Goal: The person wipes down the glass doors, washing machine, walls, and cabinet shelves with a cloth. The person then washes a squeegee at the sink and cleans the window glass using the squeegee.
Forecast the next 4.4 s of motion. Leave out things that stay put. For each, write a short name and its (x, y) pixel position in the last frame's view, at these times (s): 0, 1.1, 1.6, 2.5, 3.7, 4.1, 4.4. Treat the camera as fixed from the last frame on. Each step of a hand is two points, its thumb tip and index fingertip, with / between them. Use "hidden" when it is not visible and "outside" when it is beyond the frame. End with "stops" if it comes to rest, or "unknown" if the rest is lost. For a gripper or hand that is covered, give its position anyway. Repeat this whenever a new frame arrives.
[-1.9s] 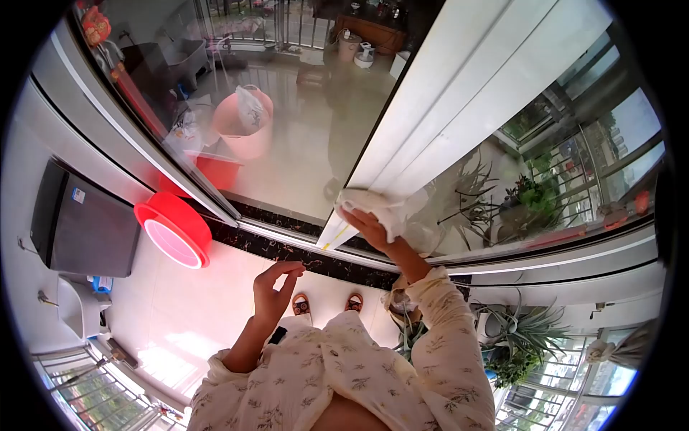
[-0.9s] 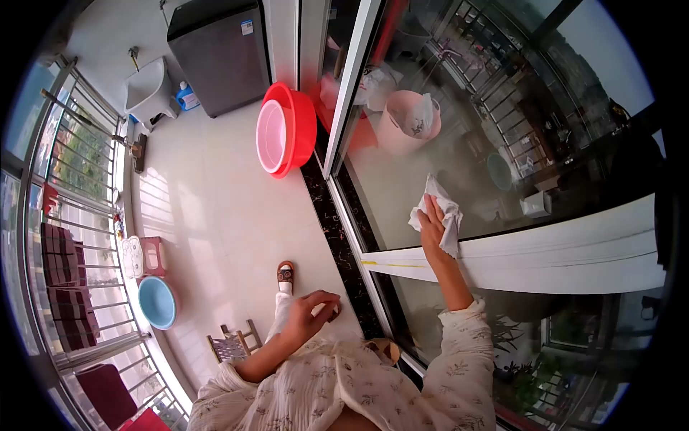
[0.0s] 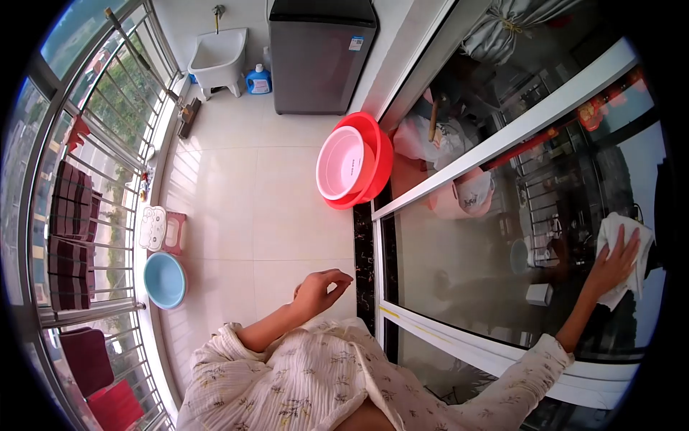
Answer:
white cleaning cloth: (624, 256) (599, 68) (569, 84) outside outside (346, 1) (315, 1)
left hand: (345, 285)/(350, 281) (367, 141)/(370, 137) (330, 73)/(333, 72) outside (354, 6)/(363, 1) (280, 3)/(281, 1) outside
right hand: (608, 242)/(620, 224) (584, 71)/(580, 51) (560, 88)/(559, 66) outside outside (335, 5)/outside (311, 5)/outside

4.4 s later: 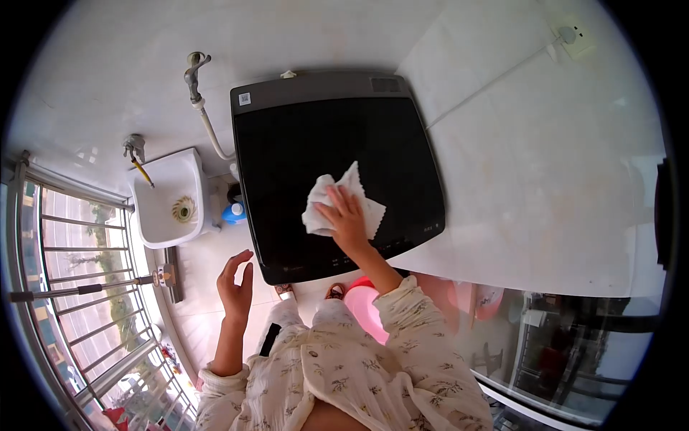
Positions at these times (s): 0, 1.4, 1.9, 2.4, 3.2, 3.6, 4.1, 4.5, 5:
white cleaning cloth: (342, 207) (351, 104) (403, 89) (248, 101) (330, 177) (261, 223) (356, 197) (373, 179) (276, 278)
left hand: (250, 265)/(249, 253) (253, 224)/(241, 211) (254, 224)/(243, 212) (253, 222)/(243, 212) (229, 247)/(223, 236) (212, 261)/(209, 249) (212, 268)/(211, 258) (199, 277)/(198, 267) (212, 278)/(211, 267)
right hand: (334, 220)/(327, 203) (328, 118)/(332, 100) (387, 91)/(396, 80) (242, 114)/(233, 99) (322, 206)/(313, 185) (259, 248)/(251, 240) (340, 214)/(340, 194) (356, 191)/(352, 172) (271, 298)/(260, 292)

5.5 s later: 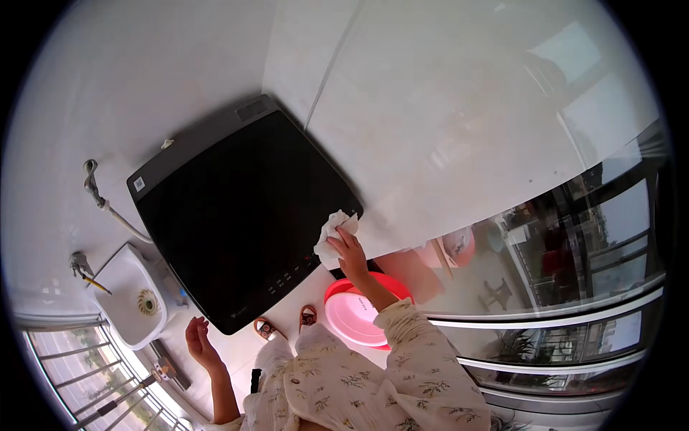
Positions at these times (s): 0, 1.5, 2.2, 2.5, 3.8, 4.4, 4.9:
white cleaning cloth: (336, 237) (603, 92) hidden hidden hidden hidden hidden
left hand: (199, 327)/(196, 318) (587, 120)/(616, 113) unknown
right hand: (347, 252)/(339, 235) (591, 168)/(609, 160) stops

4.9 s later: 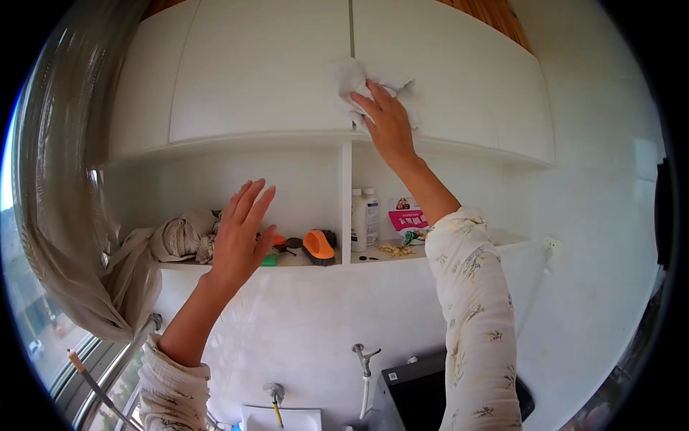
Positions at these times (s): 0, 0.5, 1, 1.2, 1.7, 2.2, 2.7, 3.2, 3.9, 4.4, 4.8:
white cleaning cloth: (374, 95) (350, 103) (321, 115) (305, 112) (264, 107) (226, 105) (272, 68) (286, 98) (410, 120) (494, 219) (435, 257)
left hand: (267, 227)/(270, 190) (247, 169)/(247, 128) (274, 335)/(270, 311) (225, 380)/(213, 364) outside/(190, 424) (194, 346)/(187, 331) (193, 377)/(191, 367) (200, 356)/(198, 346) (258, 401)/(272, 398) (316, 396)/(328, 392) (366, 367)/(366, 358)
right hand: (374, 116)/(364, 95) (343, 114)/(329, 98) (310, 122)/(299, 103) (316, 130)/(309, 111) (297, 122)/(290, 98) (204, 118)/(199, 99) (244, 68)/(248, 49) (279, 110)/(269, 89) (420, 140)/(407, 118) (486, 244)/(492, 229) (427, 274)/(430, 265)

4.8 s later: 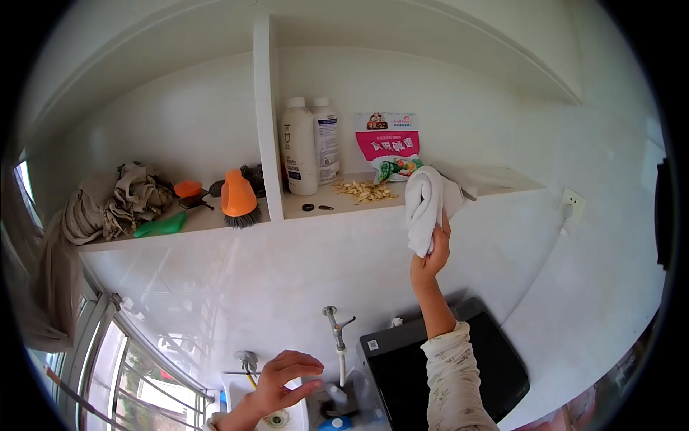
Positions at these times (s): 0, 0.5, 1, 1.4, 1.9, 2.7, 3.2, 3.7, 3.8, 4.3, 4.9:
white cleaning cloth: (430, 205) (396, 255) (501, 184) (501, 186) (502, 187) (503, 187) (503, 187) (548, 195) (550, 199) (511, 185) (514, 173)
small dark clip: (325, 207) (325, 207) (325, 207) (329, 208) (327, 201) (312, 204) (297, 200) stops
left hand: (320, 381)/(319, 371) (311, 267)/(317, 253) (318, 212)/(326, 202) (324, 206)/(324, 204) (326, 194)/(328, 193) (303, 201)/(305, 200) (410, 196)/(419, 181) (467, 183)/(470, 175) (464, 181)/(465, 174) (464, 203)/(468, 186) (459, 208)/(468, 191)
right hand: (416, 232)/(421, 218) (408, 277)/(408, 268) (507, 217)/(511, 188) (507, 216)/(510, 190) (507, 218)/(510, 192) (506, 219)/(511, 192) (506, 213)/(510, 191) (540, 220)/(551, 199) (540, 222)/(552, 202) (518, 202)/(523, 187) (523, 176)/(521, 173)

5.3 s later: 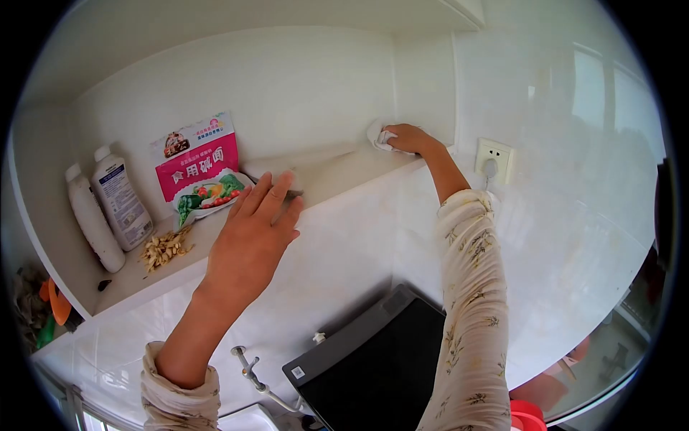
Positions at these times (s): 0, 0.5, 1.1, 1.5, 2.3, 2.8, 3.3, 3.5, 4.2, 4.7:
white cleaning cloth: (380, 136) (400, 169) (279, 411) outside hidden hidden hidden hidden hidden hidden
white squeegee: (296, 167) (296, 167) (296, 167) (297, 153) hidden hidden hidden hidden hidden hidden
left hand: (293, 231)/(295, 202) (305, 264)/(308, 227) (274, 413)/(271, 401) outside unknown
right hand: (389, 141)/(384, 132) (413, 196)/(408, 174) (324, 173)/(320, 163) (333, 146)/(328, 132) unknown

